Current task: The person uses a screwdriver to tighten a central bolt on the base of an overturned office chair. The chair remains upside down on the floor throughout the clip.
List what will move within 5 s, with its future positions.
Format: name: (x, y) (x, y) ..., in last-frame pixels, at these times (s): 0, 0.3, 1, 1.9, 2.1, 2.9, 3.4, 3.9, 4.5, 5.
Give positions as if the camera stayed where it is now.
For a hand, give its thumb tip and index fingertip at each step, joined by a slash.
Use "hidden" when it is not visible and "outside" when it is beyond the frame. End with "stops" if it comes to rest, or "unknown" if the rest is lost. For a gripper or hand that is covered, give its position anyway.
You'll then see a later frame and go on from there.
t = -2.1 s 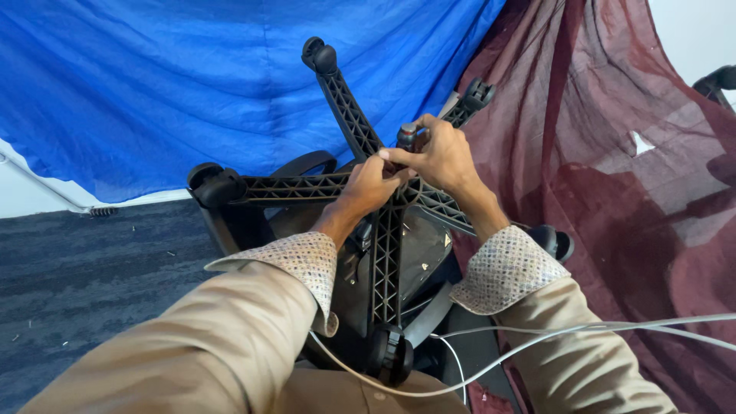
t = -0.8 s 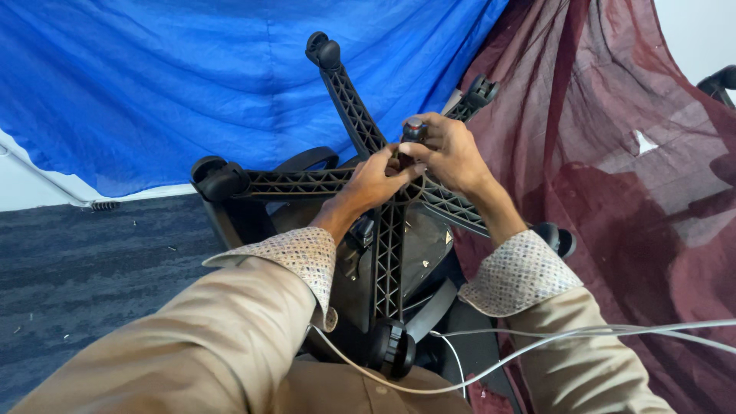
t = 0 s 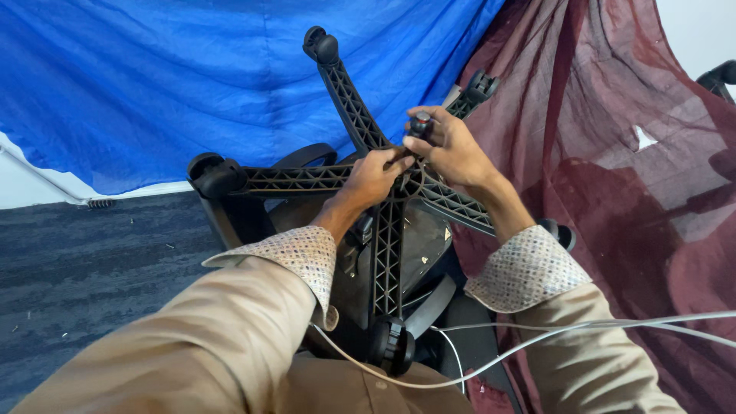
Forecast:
red and black screwdriver: (415, 137) (411, 138) (419, 140) (461, 131) (465, 136) (449, 130) (444, 130) (428, 139) (406, 138) (435, 115)
black five-legged wheeled chair base: (400, 176) (400, 176) (400, 176) (389, 168) (384, 168) (390, 145) (400, 153) (396, 168) (406, 175) (405, 175)
left hand: (411, 162)/(406, 158) (414, 160)/(402, 153) (411, 158)/(402, 170) (403, 213)/(403, 189) (395, 218)/(394, 191) (351, 177)/(377, 169) (370, 181)/(381, 171) (397, 233)/(379, 187) (398, 231)/(380, 185) (395, 222)/(380, 193)
right hand: (401, 139)/(405, 113) (399, 145)/(425, 128) (405, 141)/(413, 110) (451, 127)/(465, 115) (459, 128)/(470, 112) (442, 123)/(453, 120) (435, 125)/(447, 117) (419, 137)/(435, 127) (394, 142)/(408, 114) (429, 113)/(448, 83)

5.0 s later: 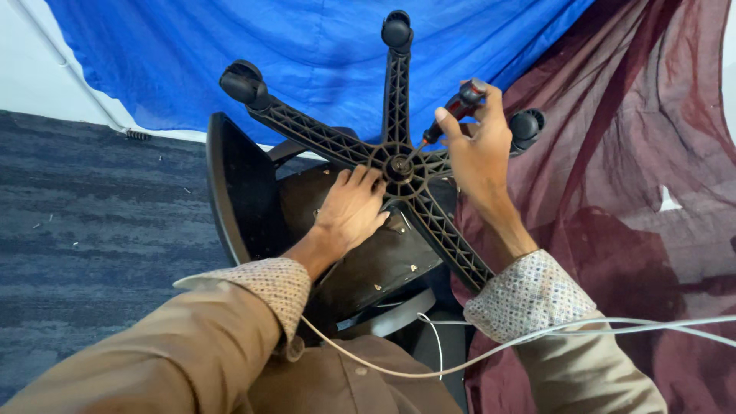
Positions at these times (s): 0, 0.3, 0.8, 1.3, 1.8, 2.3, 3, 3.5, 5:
red and black screwdriver: (446, 118) (450, 127) (408, 145) (405, 141) (398, 141) (402, 135) (415, 146) (413, 140) (419, 140)
left hand: (386, 217)/(378, 185) (382, 221)/(378, 182) (407, 170)/(395, 145) (415, 164)/(402, 149) (414, 167)/(397, 152) (411, 166)/(401, 149) (413, 166)/(403, 151) (408, 167)/(397, 159) (407, 166)/(398, 158)
right hand: (441, 115)/(467, 90) (443, 120)/(469, 93) (396, 150)/(422, 119) (398, 146)/(420, 121) (389, 145)/(409, 120) (391, 137)/(406, 115) (406, 148)/(425, 136) (396, 141)/(417, 131) (402, 142)/(418, 137)

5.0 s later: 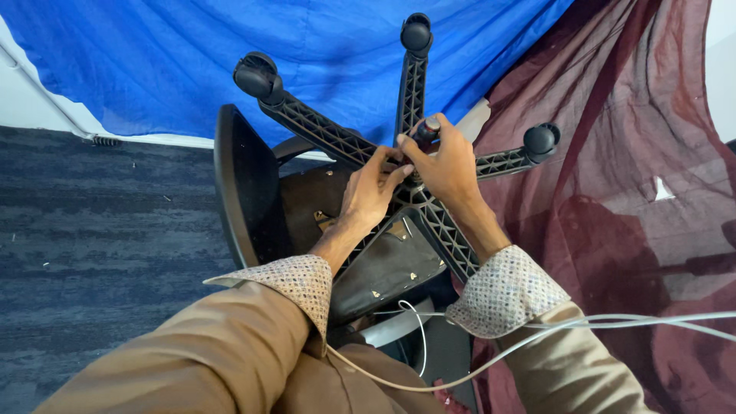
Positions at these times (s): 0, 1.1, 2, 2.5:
right hand: (404, 142)/(419, 137) (403, 141)/(414, 118) (396, 138)/(414, 116) (393, 143)/(406, 114)

